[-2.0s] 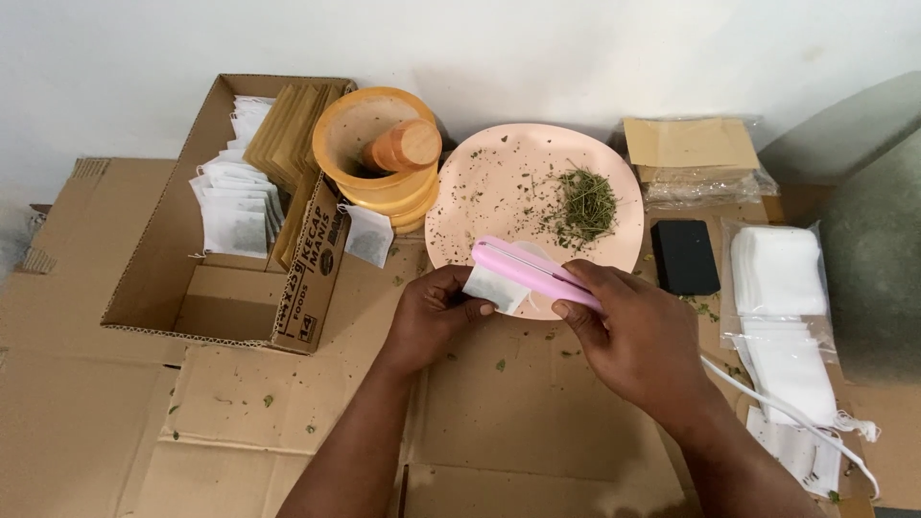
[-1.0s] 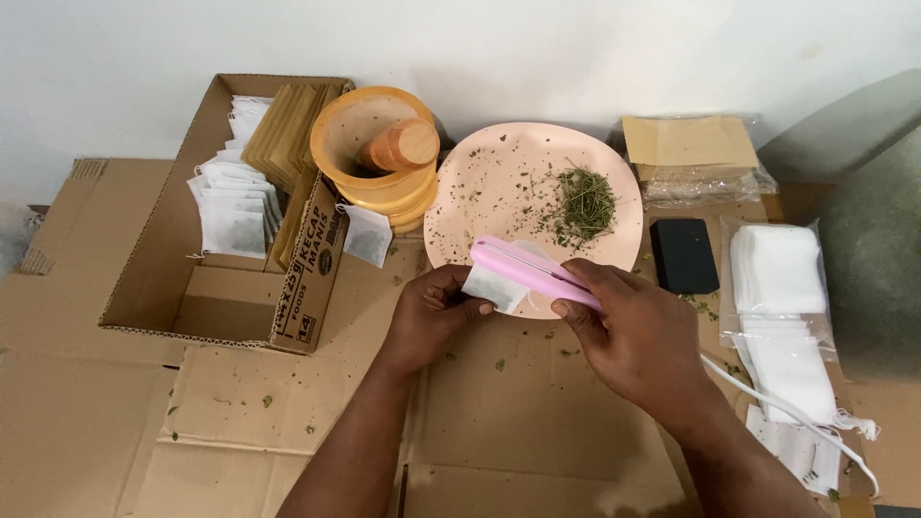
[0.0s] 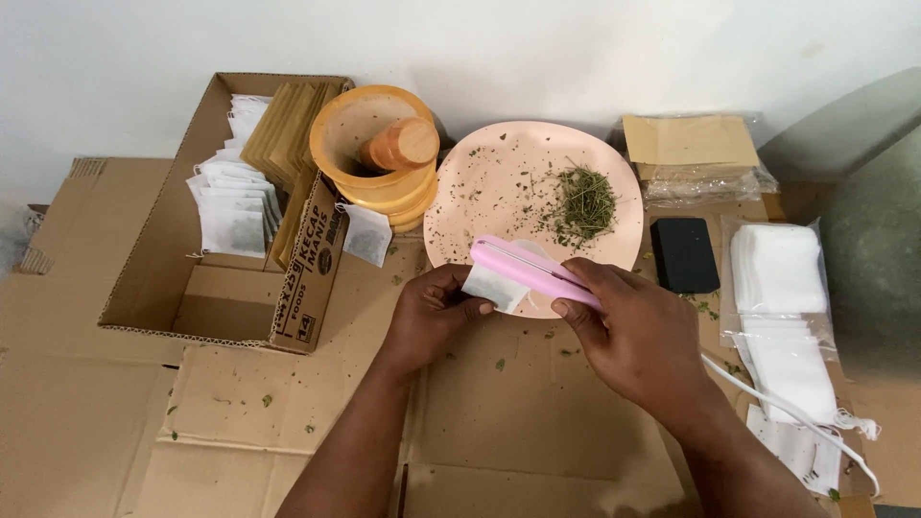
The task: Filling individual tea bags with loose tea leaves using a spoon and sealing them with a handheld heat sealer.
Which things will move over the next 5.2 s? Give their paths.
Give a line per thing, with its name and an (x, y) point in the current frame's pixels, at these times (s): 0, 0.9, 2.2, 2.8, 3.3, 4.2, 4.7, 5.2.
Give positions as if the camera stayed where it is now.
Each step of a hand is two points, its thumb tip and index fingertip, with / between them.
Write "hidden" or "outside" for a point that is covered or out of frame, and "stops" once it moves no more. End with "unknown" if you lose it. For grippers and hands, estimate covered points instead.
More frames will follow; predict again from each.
pink handheld heat sealer: (541, 275) (541, 275) (542, 275) (541, 275) (673, 213) (715, 261) (715, 262) (724, 275)
right hand: (566, 299)/(567, 262) (562, 295)/(567, 259) (563, 298)/(567, 262) (564, 295)/(566, 257) (677, 254)/(696, 210) (722, 297)/(736, 269) (714, 285)/(737, 254) (616, 294)/(620, 278)

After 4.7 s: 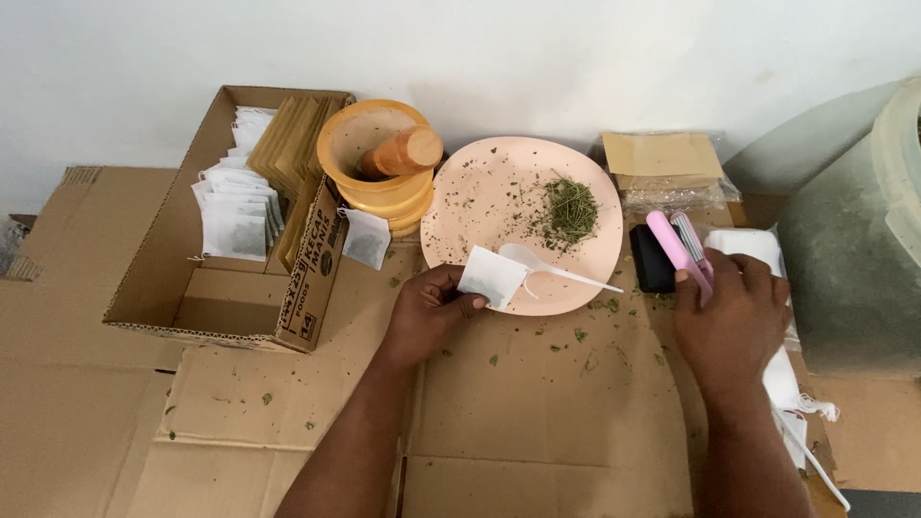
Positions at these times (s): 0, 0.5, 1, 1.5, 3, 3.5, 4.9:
filled white tea bag: (492, 276) (491, 275) (492, 275) (462, 284) (459, 303) stops
brown kraft paper sachet: hidden hidden hidden hidden (586, 172) (562, 216) (575, 227)
left hand: (485, 300)/(483, 277) (491, 299)/(484, 274) (492, 302)/(483, 271) (457, 296)/(454, 283) (419, 260)/(413, 260) (530, 226)/(517, 201) (575, 207)/(585, 189)
right hand: (687, 281)/(706, 253) (601, 289)/(604, 274) (579, 298)/(578, 292) (594, 284)/(594, 272) (585, 201)/(585, 200) (566, 273)/(573, 263) (603, 229)/(614, 213)

